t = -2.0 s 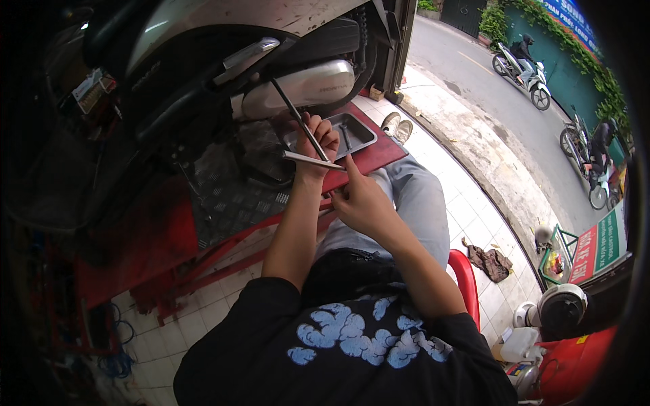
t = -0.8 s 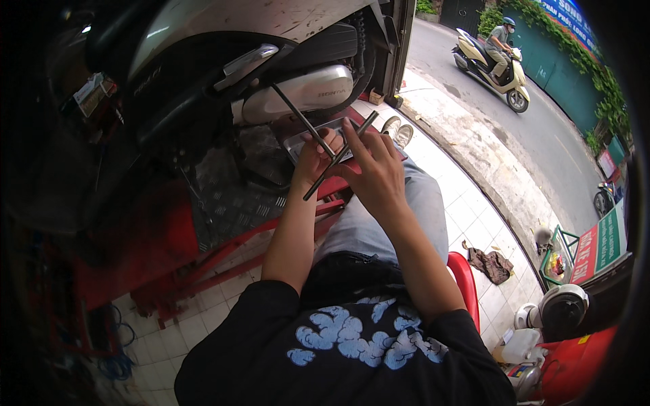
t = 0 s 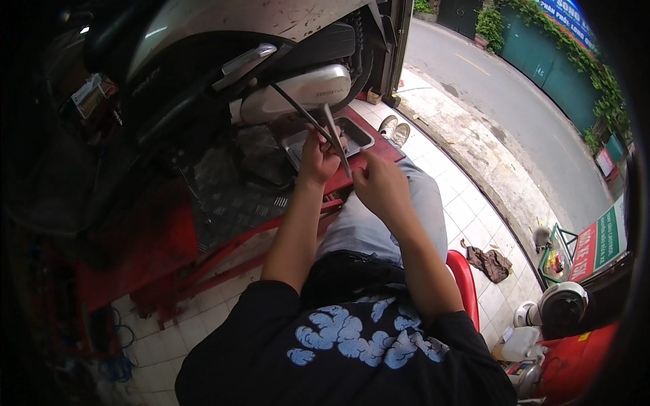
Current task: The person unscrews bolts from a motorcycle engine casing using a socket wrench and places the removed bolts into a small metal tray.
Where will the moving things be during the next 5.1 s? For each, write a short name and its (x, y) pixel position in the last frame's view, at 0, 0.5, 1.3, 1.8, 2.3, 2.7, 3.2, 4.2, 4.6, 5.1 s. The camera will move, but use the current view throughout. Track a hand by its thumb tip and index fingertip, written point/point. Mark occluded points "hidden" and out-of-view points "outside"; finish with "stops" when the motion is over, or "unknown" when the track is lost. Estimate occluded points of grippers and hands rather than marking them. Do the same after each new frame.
metal T-handle socket wrench: (316, 125) (315, 129) (318, 127) (342, 113) (349, 107) (362, 114) stops
left hand: (317, 122)/(317, 136) (312, 121)/(317, 138) (306, 120)/(327, 123) (343, 114)/(359, 123) (346, 116)/(359, 127) (355, 116)/(363, 129) (351, 116)/(366, 121) (350, 115)/(367, 114) stops
right hand: (360, 169)/(360, 141) (326, 156)/(339, 159) (346, 136)/(334, 132) (368, 138)/(363, 137) (362, 124)/(371, 106) (402, 145)/(389, 110) (370, 196)/(358, 179) (399, 162)/(405, 118) (401, 156)/(405, 115) (384, 177)/(389, 139)

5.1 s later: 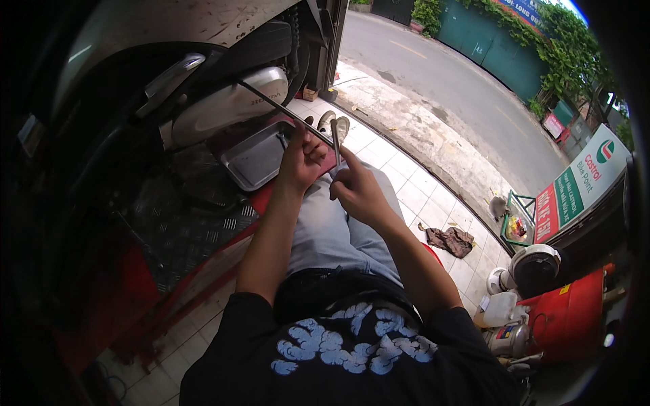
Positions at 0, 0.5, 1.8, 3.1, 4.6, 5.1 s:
left hand: (293, 122)/(309, 119) (284, 122)/(304, 115) (289, 125)/(305, 134) (298, 125)/(317, 124) (285, 124)/(308, 127) (281, 123)/(297, 142)
right hand: (338, 186)/(337, 144) (342, 162)/(357, 128) (344, 152)/(339, 138) (303, 198)/(305, 169) (318, 203)/(303, 172) (339, 173)/(333, 131)

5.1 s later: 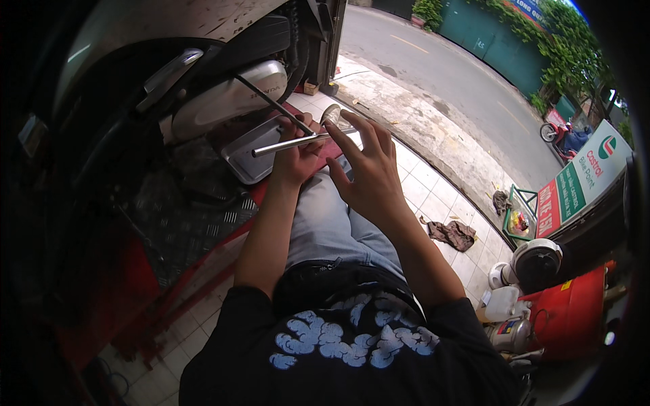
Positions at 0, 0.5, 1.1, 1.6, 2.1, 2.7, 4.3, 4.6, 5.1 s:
left hand: (279, 115)/(296, 134) (278, 115)/(296, 135) (280, 129)/(300, 130) (298, 122)/(309, 123) (292, 125)/(314, 112) (307, 136)/(312, 121) (348, 144)/(347, 134) (329, 147)/(331, 149) (322, 187)/(335, 171)
right hand: (338, 164)/(331, 122) (318, 167)/(320, 149) (314, 150)/(327, 120) (330, 147)/(349, 119) (318, 146)/(340, 141) (345, 144)/(342, 117) (291, 184)/(294, 171) (299, 188)/(299, 177) (336, 150)/(330, 110)

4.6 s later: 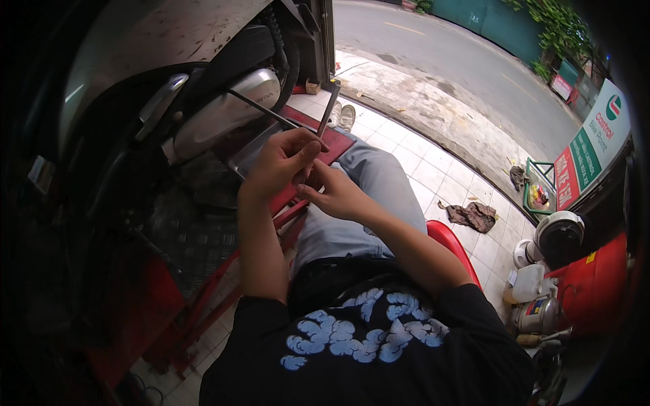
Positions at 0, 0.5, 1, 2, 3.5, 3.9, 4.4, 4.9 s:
left hand: (320, 146)/(325, 147) (322, 186)/(334, 168) (269, 175)/(317, 168) (294, 153)/(304, 155) (264, 136)/(283, 145) (303, 158)/(305, 174) (239, 144)/(307, 123) (250, 133)/(317, 103)
right hand: (302, 190)/(302, 178) (330, 148)/(315, 111) (345, 147)/(334, 116) (351, 146)/(342, 110) (341, 171)/(328, 166) (351, 138)/(332, 91) (339, 165)/(325, 147) (324, 196)/(309, 183)

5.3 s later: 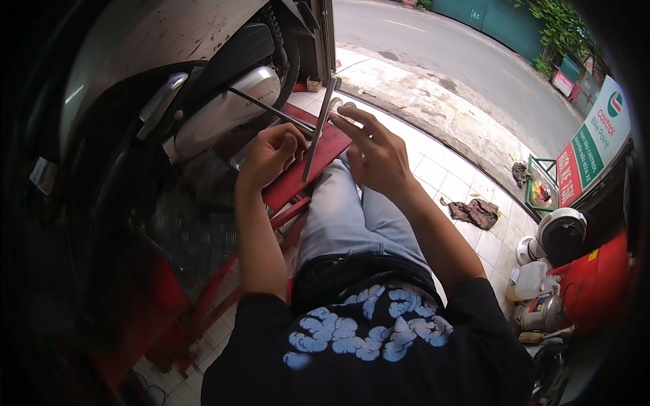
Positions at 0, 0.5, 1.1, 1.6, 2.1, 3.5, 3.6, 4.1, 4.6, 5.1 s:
metal T-handle socket wrench: (289, 119) (291, 116) (279, 119) (287, 122) (287, 119) (305, 224) (309, 220) (309, 129) (264, 124) (272, 117)
left hand: (297, 137)/(305, 149) (315, 152)/(313, 157) (303, 161)/(271, 84) (291, 162)/(301, 141) (320, 174)/(325, 147) (301, 226)/(301, 214) (307, 235)/(305, 222) (295, 146)/(297, 166) (271, 129)/(282, 136) (269, 120)/(285, 112)
right hand: (356, 147)/(336, 120) (356, 138)/(330, 108) (324, 180)/(308, 155) (327, 175)/(315, 148) (336, 147)/(308, 131) (312, 214)/(313, 211) (320, 212)/(318, 209) (341, 130)/(346, 113) (304, 171)/(300, 132) (312, 141)/(299, 113)

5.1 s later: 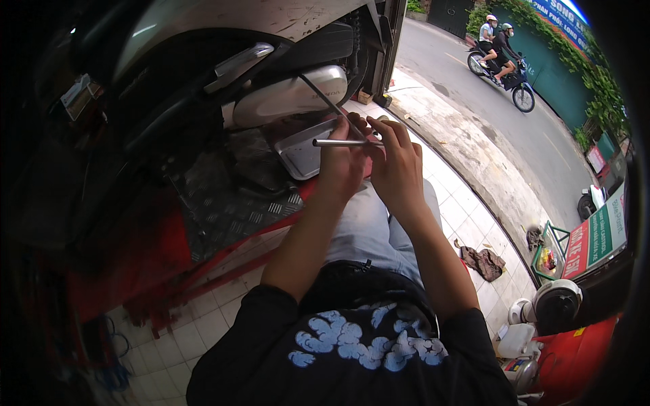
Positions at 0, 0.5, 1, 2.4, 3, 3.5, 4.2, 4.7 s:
metal T-handle socket wrench: (343, 116) (347, 112) (358, 120) (357, 119) (355, 120) (345, 116) (346, 114) (349, 112)
left hand: (338, 118)/(355, 115) (350, 115)/(358, 117) (355, 114)/(362, 118) (332, 125)/(346, 120) (359, 142)/(362, 107) (333, 135)/(339, 138) (345, 139)/(346, 106) (354, 121)/(368, 116)
right hand: (374, 150)/(371, 121) (369, 132)/(367, 123) (390, 130)/(379, 124) (372, 153)/(370, 122) (366, 152)/(394, 111) (365, 147)/(369, 131) (359, 146)/(370, 123) (370, 143)/(376, 124)

